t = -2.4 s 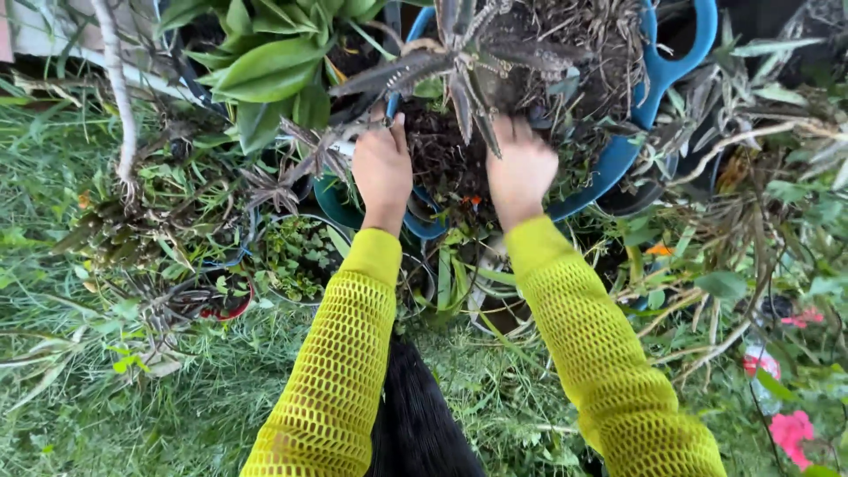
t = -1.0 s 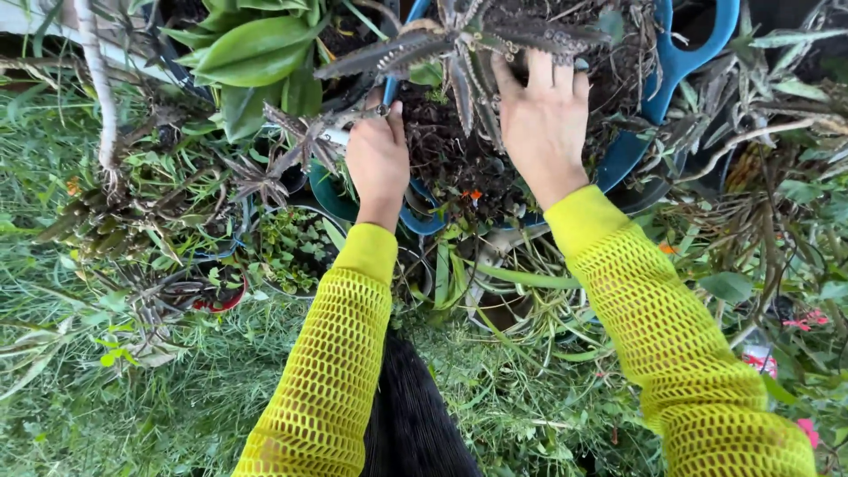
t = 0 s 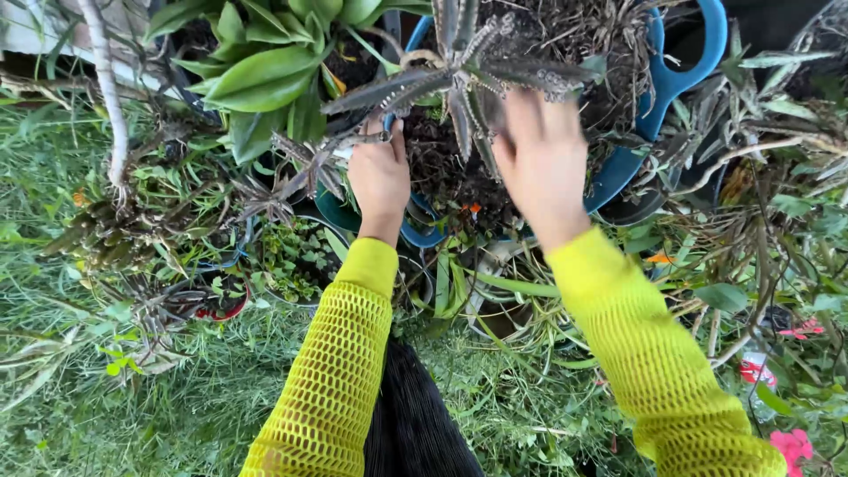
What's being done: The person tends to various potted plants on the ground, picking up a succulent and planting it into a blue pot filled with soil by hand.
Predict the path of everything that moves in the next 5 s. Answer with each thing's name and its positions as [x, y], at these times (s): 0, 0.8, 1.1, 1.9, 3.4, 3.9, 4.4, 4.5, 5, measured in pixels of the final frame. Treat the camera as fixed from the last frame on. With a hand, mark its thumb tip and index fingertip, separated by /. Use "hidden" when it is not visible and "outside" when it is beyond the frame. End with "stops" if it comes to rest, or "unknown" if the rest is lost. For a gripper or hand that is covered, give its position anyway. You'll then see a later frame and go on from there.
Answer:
small green succulent with soil on its roots: hidden hidden hidden hidden hidden [497, 137] [561, 188] [549, 208] [555, 266]
flat pale piece of wood: hidden hidden hidden hidden [524, 136] [533, 139] [542, 142] [542, 142] hidden
left hand: [399, 123]/[384, 121] [397, 124]/[388, 159] [397, 124]/[387, 151] [396, 125]/[388, 137] [395, 125]/[378, 103] [393, 124]/[380, 111] [402, 128]/[379, 116] [407, 153]/[371, 131] [474, 239]/[482, 233]
right hand: [499, 129]/[508, 83] [486, 52]/[473, 25] [447, 107]/[437, 94] [448, 128]/[425, 124] [512, 173]/[517, 142] [487, 145]/[485, 131] [536, 193]/[547, 175] [537, 209]/[545, 194] [552, 271]/[563, 259]

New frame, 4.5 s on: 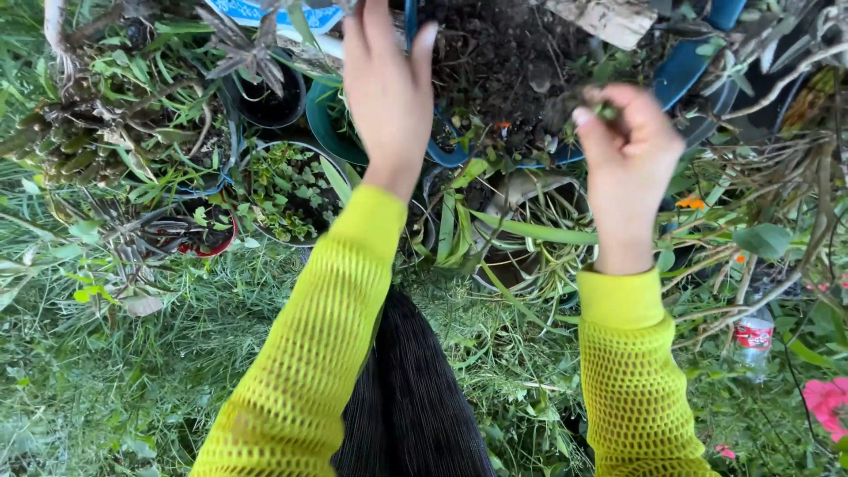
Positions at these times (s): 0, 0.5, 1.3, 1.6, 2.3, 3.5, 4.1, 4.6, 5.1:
small green succulent with soil on its roots: [600, 111] [590, 192] [495, 279] [465, 309] [462, 320] [506, 344] [445, 343] [369, 283] [339, 253]
thin-stemmed leafy plant cutting: hidden hidden [360, 257] [440, 308] [455, 319] [357, 281] [410, 311] [329, 261] [290, 227]
left hand: [432, 33]/outside [502, 152]/[514, 142] [389, 283]/[370, 250] [432, 316]/[444, 303] [442, 315]/[443, 305] [407, 309]/[417, 302] [433, 334]/[441, 316] [358, 287]/[367, 266] [329, 258]/[339, 238]
right hand: [584, 114]/[598, 92] [585, 198]/[601, 184] [494, 288]/[502, 271] [461, 316]/[470, 296] [455, 334]/[475, 303] [503, 358]/[524, 331] [455, 358]/[472, 327] [493, 117]/[460, 64] outside

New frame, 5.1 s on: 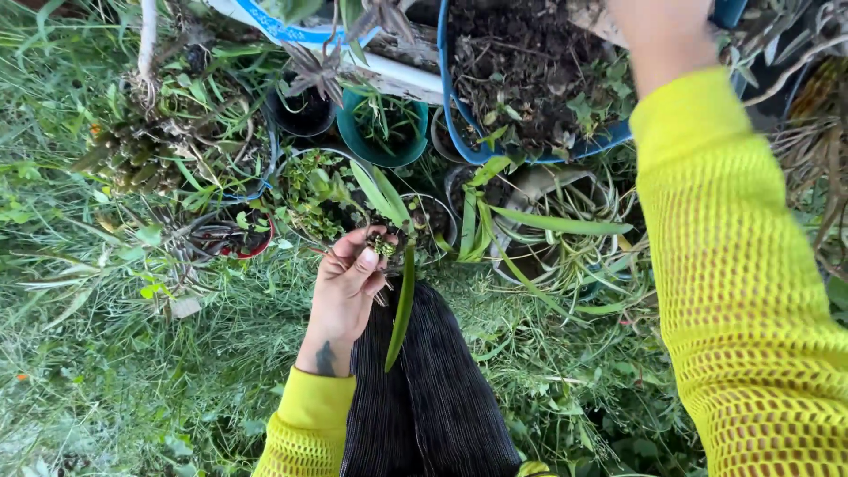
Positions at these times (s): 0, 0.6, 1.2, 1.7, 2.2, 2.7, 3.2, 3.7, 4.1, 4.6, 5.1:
small green succulent with soil on its roots: [380, 245] [401, 239] [426, 245] [441, 258] [488, 272] [521, 273] [517, 275] [489, 271] [493, 264] [530, 266] [564, 253]
thin-stemmed leafy plant cutting: [338, 223] [374, 214] [403, 213] [415, 224] [465, 234] [500, 232] [498, 233] [475, 229] [479, 222] [511, 224] [540, 208]
left hand: [372, 250]/[380, 232] [388, 244]/[395, 227] [419, 250]/[426, 234] [433, 265]/[441, 249] [479, 277]/[486, 262] [514, 278]/[519, 265] [508, 278]/[513, 266] [482, 276]/[489, 262] [482, 265]/[488, 254] [520, 267]/[524, 256] [555, 258]/[555, 244]
right hand: outside/[599, 3] [563, 65]/[609, 57] [576, 69]/[632, 53] [671, 145]/[670, 142] [640, 113]/[658, 122] [626, 109]/[661, 130] [631, 102]/[653, 118] [625, 106]/[667, 109] [652, 94]/[647, 101] [630, 101]/[657, 100] [667, 171]/[698, 152]

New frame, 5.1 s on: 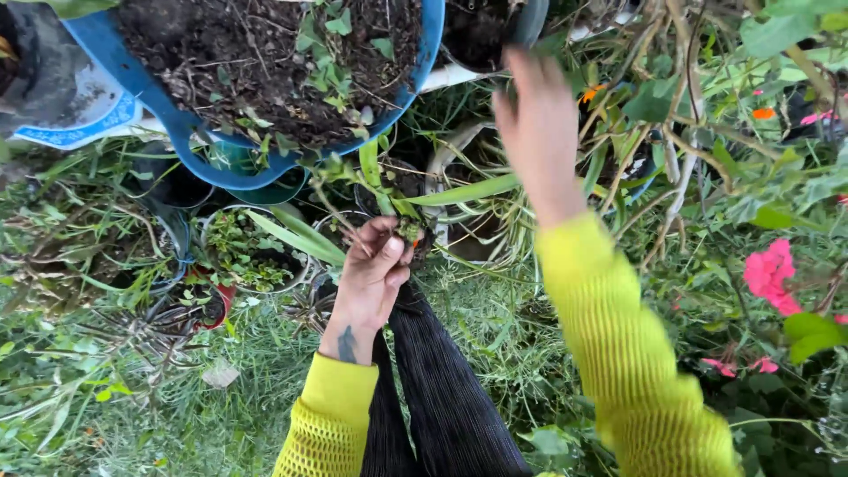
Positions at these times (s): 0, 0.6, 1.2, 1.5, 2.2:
small green succulent with soil on its roots: [409, 232] [505, 152] [476, 12] [468, 24] [471, 33]
thin-stemmed leafy plant cutting: [355, 196] [399, 174] [386, 179] [377, 176] [375, 174]
left hand: [397, 242]/[397, 226] [436, 207]/[441, 185] [403, 219]/[411, 202] [400, 217]/[407, 201] [396, 219]/[403, 203]
right hand: [496, 92]/[511, 56] [496, 153]/[494, 137] [464, 37]/[473, 25] [466, 35]/[465, 22] [471, 39]/[477, 19]

